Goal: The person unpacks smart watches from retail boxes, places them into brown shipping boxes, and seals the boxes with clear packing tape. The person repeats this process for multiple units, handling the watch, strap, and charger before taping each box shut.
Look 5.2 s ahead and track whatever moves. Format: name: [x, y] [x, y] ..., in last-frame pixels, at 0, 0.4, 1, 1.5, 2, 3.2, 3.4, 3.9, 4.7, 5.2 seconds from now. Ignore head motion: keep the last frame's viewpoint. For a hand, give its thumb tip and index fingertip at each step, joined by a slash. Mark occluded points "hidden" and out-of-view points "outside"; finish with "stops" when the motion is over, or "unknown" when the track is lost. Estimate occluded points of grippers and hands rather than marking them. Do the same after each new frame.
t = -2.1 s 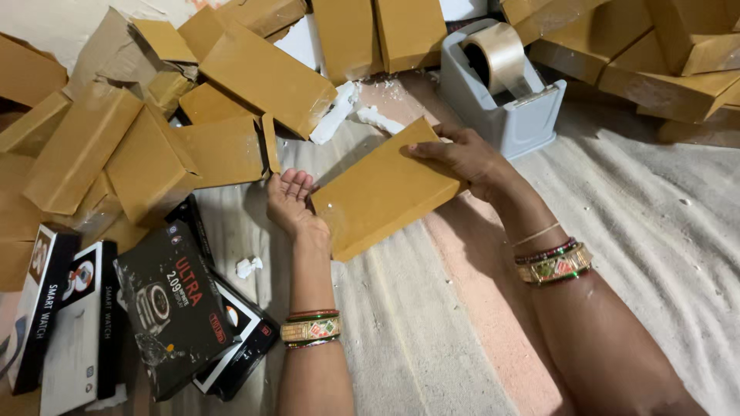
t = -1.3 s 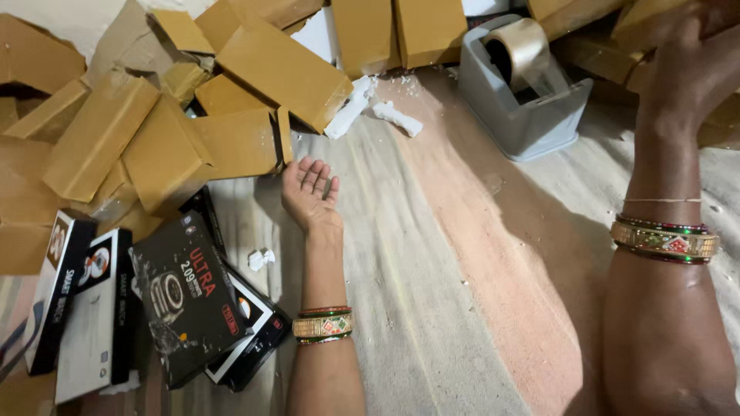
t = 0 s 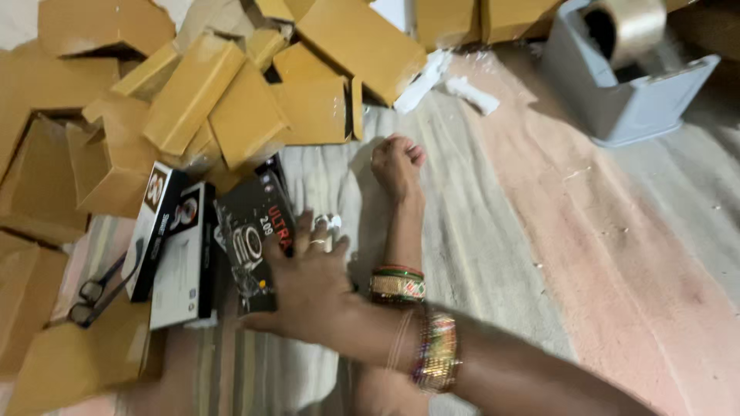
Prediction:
black ULTRA watch box lid: [254, 237] [307, 187] [487, 130] [504, 109] [578, 115] [622, 99] stops
white watch box tray: hidden hidden hidden [463, 162] [464, 149] [406, 150] [408, 149] [413, 149] [423, 158] [458, 164]
smart watch body: hidden hidden hidden [427, 116] hidden [530, 104] [552, 97] [598, 113] [545, 118] [546, 110]
orange watch strap: hidden hidden hidden [524, 171] hidden [504, 189] stops
white charging cable: hidden hidden hidden [454, 145] hidden [492, 186] stops
white paper leaflet: hidden hidden hidden [481, 157] [506, 198] stops
left hand: [403, 143]/[398, 140] [411, 152]/[415, 140] [445, 126]/[457, 120] [395, 131]/[436, 116] [478, 123]/[422, 100] [366, 130]/[399, 101] [368, 124]/[403, 97] [376, 123]/[411, 95] [382, 121]/[424, 100] [427, 114]/[489, 109]
right hand: [245, 329]/[279, 235] [330, 248]/[350, 178] [505, 152]/[493, 125] [524, 135]/[499, 100] [534, 129]/[556, 90] [504, 108]/[516, 70] [633, 48]/[554, 65] [651, 54]/[576, 71] [567, 84]/[537, 100] [547, 89]/[541, 98]

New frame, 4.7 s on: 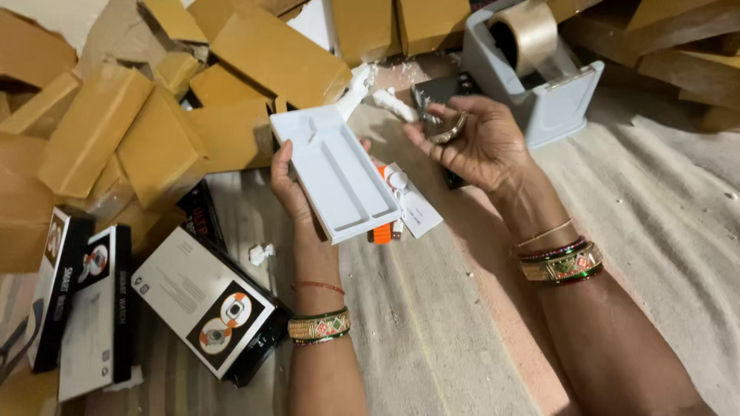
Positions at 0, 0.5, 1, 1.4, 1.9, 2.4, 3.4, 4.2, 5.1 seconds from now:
white watch box tray: [335, 173] [365, 178] [387, 193] [332, 169] [305, 168] [324, 168] [328, 165] [329, 164] [313, 166]
smart watch body: [445, 125] [441, 119] [396, 124] [304, 115] [258, 132] [278, 128] [285, 126] [283, 130] [262, 140]
orange watch strap: [382, 229] [382, 229] [382, 229] [382, 229] [368, 177] [377, 117] [352, 158] [355, 159] [339, 158]
white charging cable: [398, 196] [398, 196] [398, 196] [398, 196] [398, 196] [398, 196] [398, 196] [392, 104] [316, 191]
white paper leaflet: [419, 208] [419, 208] [419, 208] [419, 208] [419, 208] [419, 208] [419, 208] [419, 208] [382, 175]
left hand: [284, 141]/[329, 116] [324, 132]/[388, 121] [363, 134]/[410, 141] [277, 134]/[352, 125] [246, 151]/[298, 113] [267, 150]/[323, 117] [275, 149]/[327, 112] [279, 153]/[307, 121] [259, 161]/[286, 120]
right hand: [459, 91]/[436, 108] [438, 99]/[436, 107] [407, 125]/[420, 110] [418, 116]/[422, 113] [371, 225]/[381, 192] [406, 138]/[404, 122] [382, 172]/[378, 154] [403, 137]/[406, 129] [414, 182]/[420, 171]

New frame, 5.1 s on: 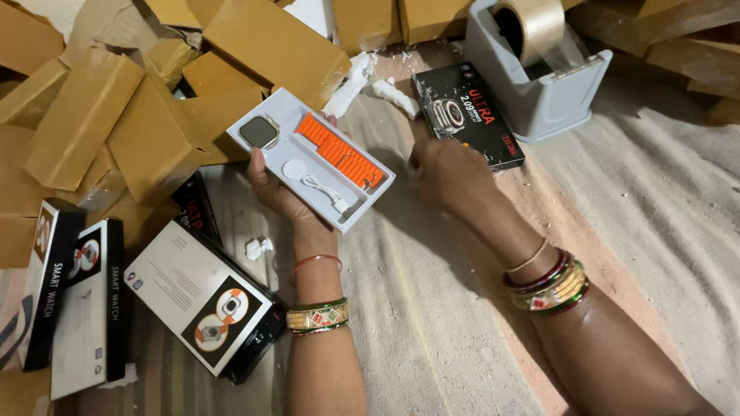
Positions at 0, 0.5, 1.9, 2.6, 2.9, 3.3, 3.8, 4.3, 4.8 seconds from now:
black ULTRA watch box lid: [468, 116] [468, 116] [334, 138] [360, 153] [364, 144] [367, 123] [426, 60] [457, 46] [477, 38]
white watch box tray: [311, 159] [356, 163] hidden hidden hidden hidden hidden hidden hidden
smart watch body: [258, 132] [309, 115] hidden hidden hidden hidden hidden hidden hidden
orange watch strap: [339, 151] [375, 129] hidden hidden hidden hidden hidden hidden hidden
white charging cable: [314, 185] [359, 185] hidden hidden hidden hidden hidden hidden hidden
white paper leaflet: [378, 166] [358, 146] hidden hidden hidden hidden hidden hidden hidden
brown shipping box: [217, 125] [217, 125] [217, 125] [217, 125] [217, 125] [217, 125] [230, 123] [227, 109] [234, 118]
left hand: [255, 153]/[283, 112] [306, 139]/[336, 114] [281, 139]/[311, 107] [317, 130]/[337, 119] [323, 127]/[336, 117] [340, 124]/[345, 120] [250, 151]/[259, 150] [280, 143]/[278, 152] [240, 146]/[252, 148]
right hand: [414, 175]/[421, 164] [375, 151]/[382, 130] [353, 215]/[349, 133] [382, 155]/[407, 114] [399, 155]/[403, 141] [415, 120]/[423, 109] [483, 66]/[472, 64] [509, 50]/[498, 48] [521, 46]/[510, 41]

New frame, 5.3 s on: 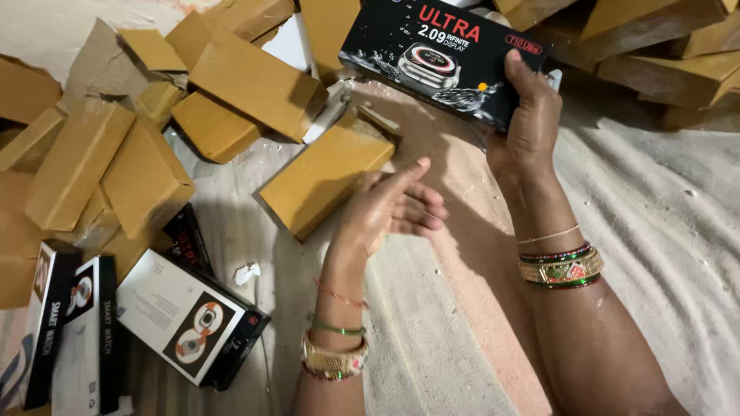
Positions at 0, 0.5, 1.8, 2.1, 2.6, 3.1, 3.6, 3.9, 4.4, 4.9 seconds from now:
black ULTRA watch box lid: [444, 58] [420, 58] [392, 100] [390, 96] [458, 39] [425, 89] [425, 110] [403, 138] [369, 167] [351, 93]
brown shipping box: [326, 173] [348, 140] [357, 222] [342, 216] [295, 180] [312, 203] [308, 207] [323, 213] [316, 206] [354, 165]
left hand: [416, 171]/[424, 200] [355, 187]/[296, 140] [416, 174]/[359, 151] [381, 152]/[323, 127] [302, 129]/[273, 111] [304, 150]/[288, 107] [308, 150]/[303, 111] [342, 154]/[350, 112] [326, 147]/[326, 119] [299, 111]/[238, 76]
right hand: [515, 51]/[506, 51] [486, 62]/[472, 62] [451, 92]/[434, 97] [447, 88]/[439, 88] [550, 43]/[542, 25] [504, 74]/[506, 51] [483, 81]/[494, 54] [437, 94]/[496, 46] [352, 195]/[347, 157] [386, 135]/[413, 84]

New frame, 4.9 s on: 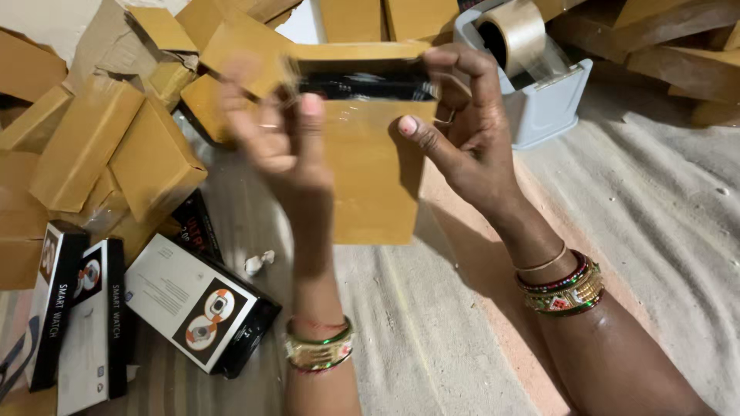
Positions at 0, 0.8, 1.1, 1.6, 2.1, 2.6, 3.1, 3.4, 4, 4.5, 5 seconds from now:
black ULTRA watch box lid: [364, 81] [356, 118] [349, 120] [385, 126] [415, 116] [397, 130] [418, 114] [418, 114] hidden hidden hidden
brown shipping box: [368, 156] [364, 176] [361, 177] [406, 162] [416, 162] [414, 168] [423, 154] [423, 158] [422, 155] stops
left hand: [310, 99]/[247, 61] [309, 142]/[326, 112] [301, 125]/[307, 90] [347, 142]/[367, 110] [356, 134]/[379, 87] [365, 120]/[381, 84] [336, 128]/[358, 68] [368, 121]/[344, 106] [377, 132]/[373, 103] [376, 139]/[380, 118] [402, 138]/[395, 118]
right hand: [400, 126]/[430, 72] [389, 142]/[389, 108] [389, 151]/[382, 113] [436, 114]/[415, 100] [426, 122]/[437, 92] [425, 125]/[417, 97] [497, 62]/[474, 22] [466, 73]/[456, 37] [454, 91]/[454, 77] [445, 110]/[452, 83] [445, 116]/[459, 87]

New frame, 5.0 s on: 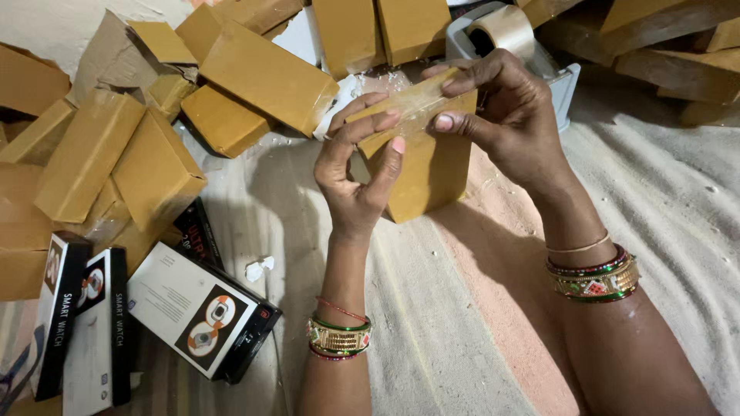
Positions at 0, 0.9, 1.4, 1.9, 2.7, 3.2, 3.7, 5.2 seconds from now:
strip of clear tape: hidden [547, 69] [549, 69] [551, 72] [582, 72] [418, 124] [419, 114] [414, 104]
left hand: [398, 141]/[391, 122] [408, 130]/[369, 115] [407, 129]/[368, 113] [406, 126]/[370, 111] [404, 127]/[373, 103] [418, 153]/[390, 107] [418, 128]/[398, 121] [355, 119]/[379, 109]
right hand: [439, 119]/[452, 90] [524, 61]/[556, 69] [570, 70]/[565, 74] [558, 82]/[559, 92] [585, 76]/[595, 73] [438, 126]/[435, 117] [429, 130]/[470, 43] [455, 89]/[443, 75]

